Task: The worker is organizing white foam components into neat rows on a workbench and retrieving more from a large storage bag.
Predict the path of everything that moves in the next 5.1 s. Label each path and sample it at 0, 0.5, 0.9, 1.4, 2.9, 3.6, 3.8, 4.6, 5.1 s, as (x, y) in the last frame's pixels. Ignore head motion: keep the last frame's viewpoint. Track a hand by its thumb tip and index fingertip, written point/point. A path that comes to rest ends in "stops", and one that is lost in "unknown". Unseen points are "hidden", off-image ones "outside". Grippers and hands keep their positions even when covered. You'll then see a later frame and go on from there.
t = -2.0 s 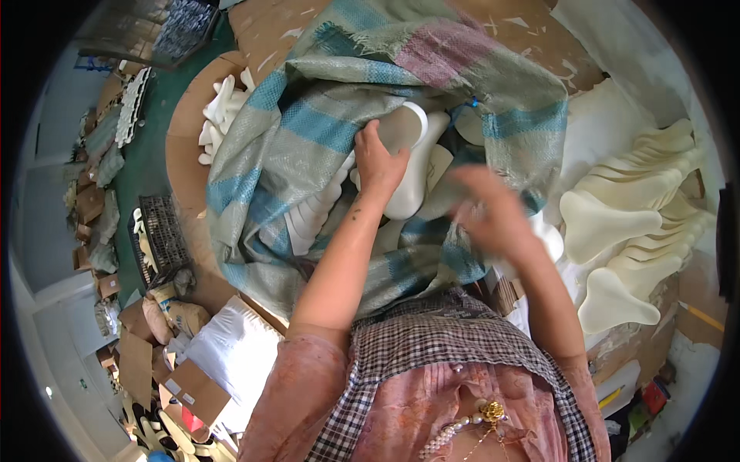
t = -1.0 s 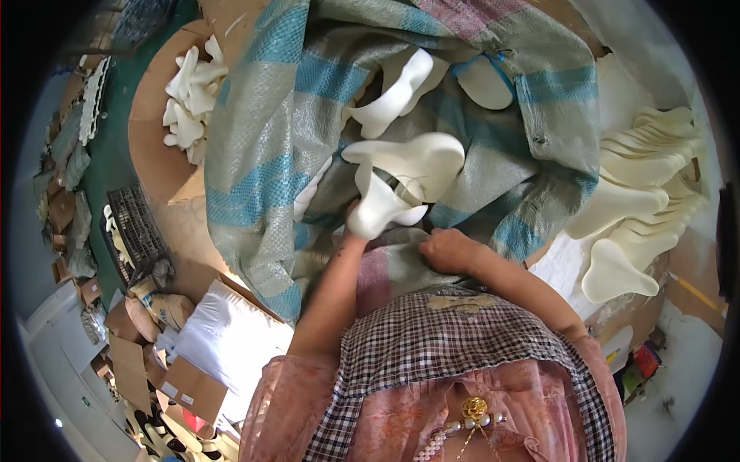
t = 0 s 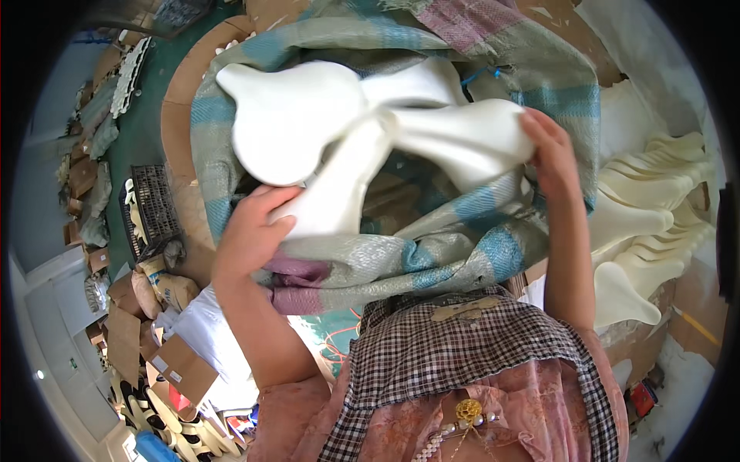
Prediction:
striped woven sack: (399, 167) (399, 134) (413, 129) (386, 126) (464, 111) stops
bunch of white foam saddle pads: (324, 173) (319, 138) (357, 135) (280, 176) (357, 119) (603, 294) (616, 272) (603, 309) (600, 273)
bunch of white foam saddle pads: (462, 136) (430, 120) (430, 120) (417, 123) (704, 253) (626, 310) (627, 303) (600, 304) (606, 272)
left hand: (290, 222)/(298, 193) (315, 175)/(304, 164) (339, 124)/(318, 135) (246, 178)/(248, 156) (389, 165)/(418, 162) (599, 272)/(599, 272) (625, 246)/(618, 250) (604, 289)/(605, 276) (614, 232)/(607, 235)
right hand: (522, 117)/(513, 114) (476, 231)/(478, 212) (429, 183)/(425, 174) (419, 140)/(412, 135) (682, 249)/(692, 237) (614, 311)/(618, 316) (612, 305)/(617, 310) (626, 288)/(627, 290) (603, 286)/(613, 282)

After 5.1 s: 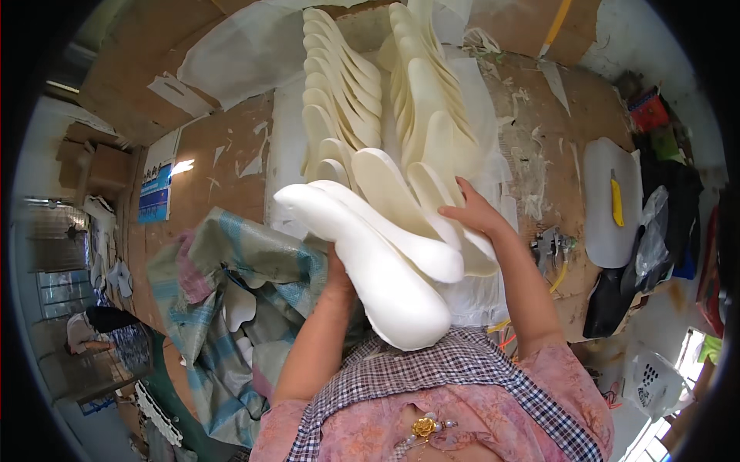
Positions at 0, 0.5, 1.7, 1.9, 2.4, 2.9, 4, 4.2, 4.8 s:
bunch of white foam saddle pads: (376, 260) (438, 249) (417, 237) (428, 229) (414, 283) (381, 277) hidden hidden hidden
bunch of white foam saddle pads: (422, 208) (414, 173) (414, 173) hidden hidden hidden hidden hidden hidden
white foam saddle pad: hidden (399, 106) (389, 53) (237, 142) hidden hidden hidden hidden hidden
bunch of white foam saddle pads: hidden hidden hidden hidden hidden (239, 311) (242, 306) (231, 325) (205, 353)
left hand: (340, 230)/(359, 222) (426, 241)/(410, 211) (329, 92)/(334, 72) (208, 176)/(204, 160) (399, 299)/(399, 279) (247, 336)/(244, 329) (216, 309)/(215, 299) (191, 335)/(193, 326) (179, 354)/(177, 343)
right hand: (444, 209)/(457, 178) (452, 145)/(463, 121) (438, 246)/(440, 211) (448, 233)/(455, 200) (449, 277)/(442, 251) (389, 260)/(381, 243) (225, 273)/(225, 269) (198, 288)/(196, 282) (189, 270)/(188, 266)

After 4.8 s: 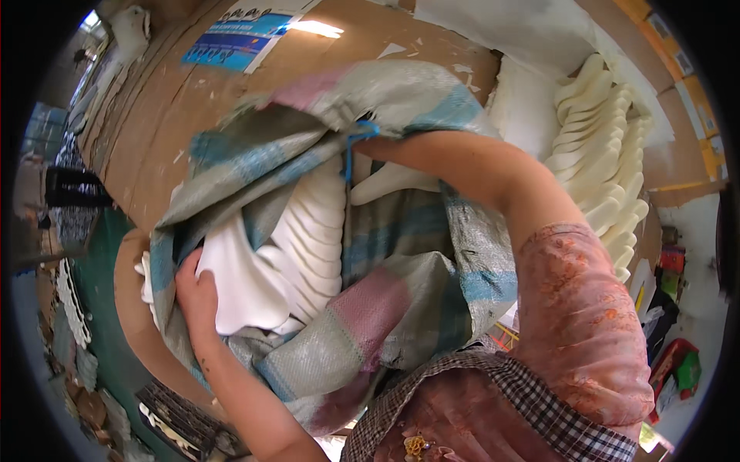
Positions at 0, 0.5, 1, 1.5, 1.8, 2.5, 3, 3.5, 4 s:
striped woven sack: (341, 237) (325, 233) (313, 248) (340, 233) (339, 208) stops
bunch of white foam saddle pads: (243, 283) (245, 269) (238, 285) (333, 269) (347, 315) (624, 120) (545, 95) (558, 88) (550, 93)
white foam saddle pad: hidden (339, 163) (341, 219) (342, 253) (359, 314) (583, 97) hidden hidden hidden
white foam saddle pad: (395, 182) (395, 182) (392, 194) (388, 206) (385, 214) (607, 95) (536, 62) (563, 46) (563, 46)
left hand: (203, 274)/(203, 251) (207, 267)/(206, 243) (201, 281)/(199, 255) (312, 272)/(298, 271) (319, 330)/(314, 293) (579, 110)/(571, 64) (520, 94)/(510, 80) (529, 86)/(523, 76) (522, 65)/(517, 52)
right hand: (324, 148)/(316, 140) (343, 121)/(340, 116) (352, 174)/(341, 168) (350, 210)/(359, 201) (386, 195)/(383, 190) (593, 97)/(591, 77) (536, 76)/(535, 67) (558, 70)/(561, 71) (550, 98)/(555, 95)

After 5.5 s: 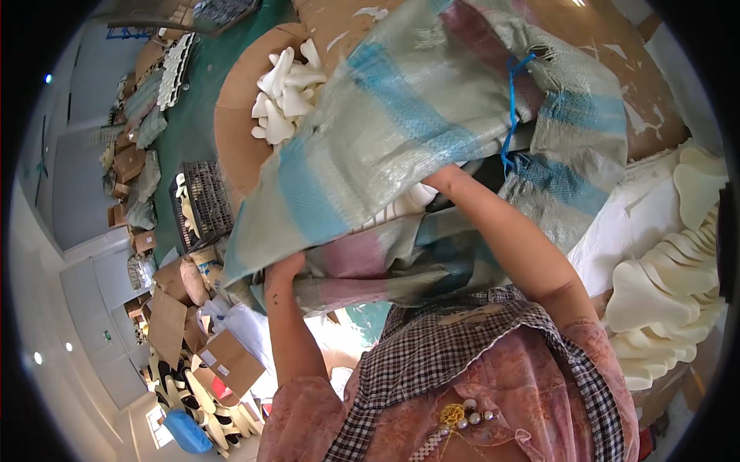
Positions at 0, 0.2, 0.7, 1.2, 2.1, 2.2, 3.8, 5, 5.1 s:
striped woven sack: (428, 162) (418, 161) (438, 165) (479, 96) stops
nested stack of white foam saddle pads: (399, 206) (373, 205) (371, 253) (399, 301) (451, 235) (451, 235) (657, 202) (666, 186) (658, 205)
left hand: (298, 242)/(289, 221) (332, 216)/(320, 201) (358, 255)/(354, 236) (356, 241)/(362, 248) (389, 264)/(398, 221) (394, 257)/(399, 218) (666, 167)/(671, 139) (645, 182)/(654, 144) (648, 179)/(659, 154)
right hand: (386, 155)/(380, 130) (366, 180)/(372, 151) (389, 196)/(382, 177) (392, 321)/(391, 276) (699, 200)/(714, 204) (656, 199)/(672, 183) (653, 313)/(671, 305) (674, 313)/(674, 309) (583, 372)/(589, 381)

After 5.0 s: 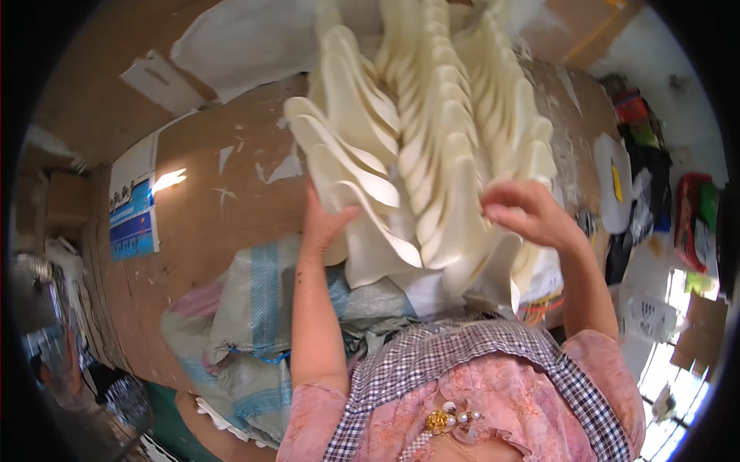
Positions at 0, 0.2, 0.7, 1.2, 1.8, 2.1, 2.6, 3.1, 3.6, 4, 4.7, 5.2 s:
metal spray gun: (586, 223) (586, 223) (586, 223) (586, 226) (615, 271) (532, 377) (527, 403) (506, 397) (494, 412) (545, 416) (569, 424) (592, 415)
nested stack of white foam saddle pads: (353, 196) (374, 203) (366, 213) (372, 159) (372, 159) (372, 159) (372, 159) (372, 159) (372, 159) hidden hidden hidden
few white foam saddle pads: hidden hidden hidden (370, 224) (363, 227) (373, 228) (374, 225) (281, 224) (300, 184) (361, 178) (395, 281) (460, 274)
left hand: (352, 203)/(316, 167) (351, 189)/(327, 156) (332, 206)/(316, 178) (327, 214)/(316, 201) (353, 267)/(336, 249) (350, 250)/(341, 219) (350, 246)/(344, 218) (272, 252)/(265, 233) (296, 207)/(300, 192) (356, 204)/(331, 188) (388, 316)/(379, 283) (448, 302)/(440, 275)
right hand: (487, 223)/(486, 206) (520, 306)/(536, 287) (489, 277)/(500, 268) (577, 236)/(589, 227) (606, 281)/(606, 266) (527, 390)/(533, 358) (521, 411)/(531, 385) (495, 404)/(505, 383) (489, 416)/(499, 398) (528, 431)/(551, 404) (556, 435)/(574, 411) (582, 427)/(598, 400)

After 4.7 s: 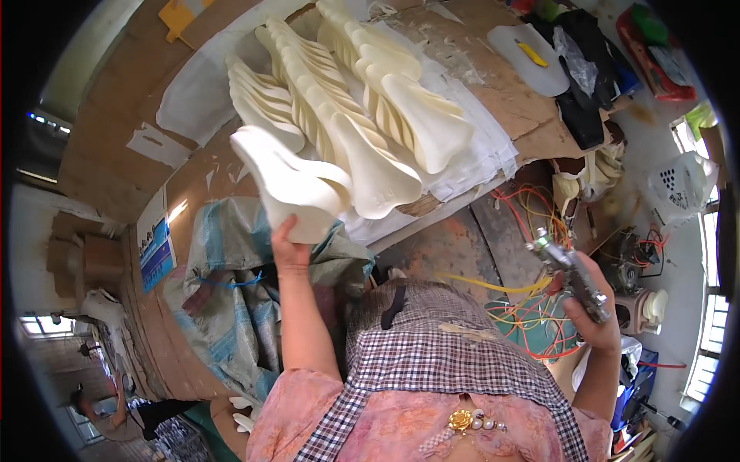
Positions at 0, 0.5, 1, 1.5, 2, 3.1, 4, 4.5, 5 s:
metal spray gun: (570, 274) (607, 249) (630, 253) (613, 223) (471, 204) (567, 210) (569, 239) (536, 229) (567, 219)
few white foam saddle pads: (295, 187) (380, 182) (464, 142) (430, 150) outside hidden hidden hidden hidden
few white foam saddle pads: hidden hidden hidden hidden hidden (363, 112) (406, 109) (232, 157) (344, 178)
left hand: (294, 215)/(289, 197) (379, 211)/(364, 191) (455, 167)/(446, 155) (418, 193)/(399, 176) (220, 430)/(220, 430) (336, 133)/(332, 138) (398, 126)/(378, 119) (244, 181)/(231, 169) (343, 198)/(338, 178)
right hand: (561, 304)/(569, 253) (603, 277)/(605, 226) (628, 281)/(628, 231) (612, 258)/(604, 214) (479, 226)/(470, 212) (559, 232)/(562, 193) (561, 257)/(564, 221) (525, 259)/(525, 211) (565, 247)/(562, 203)

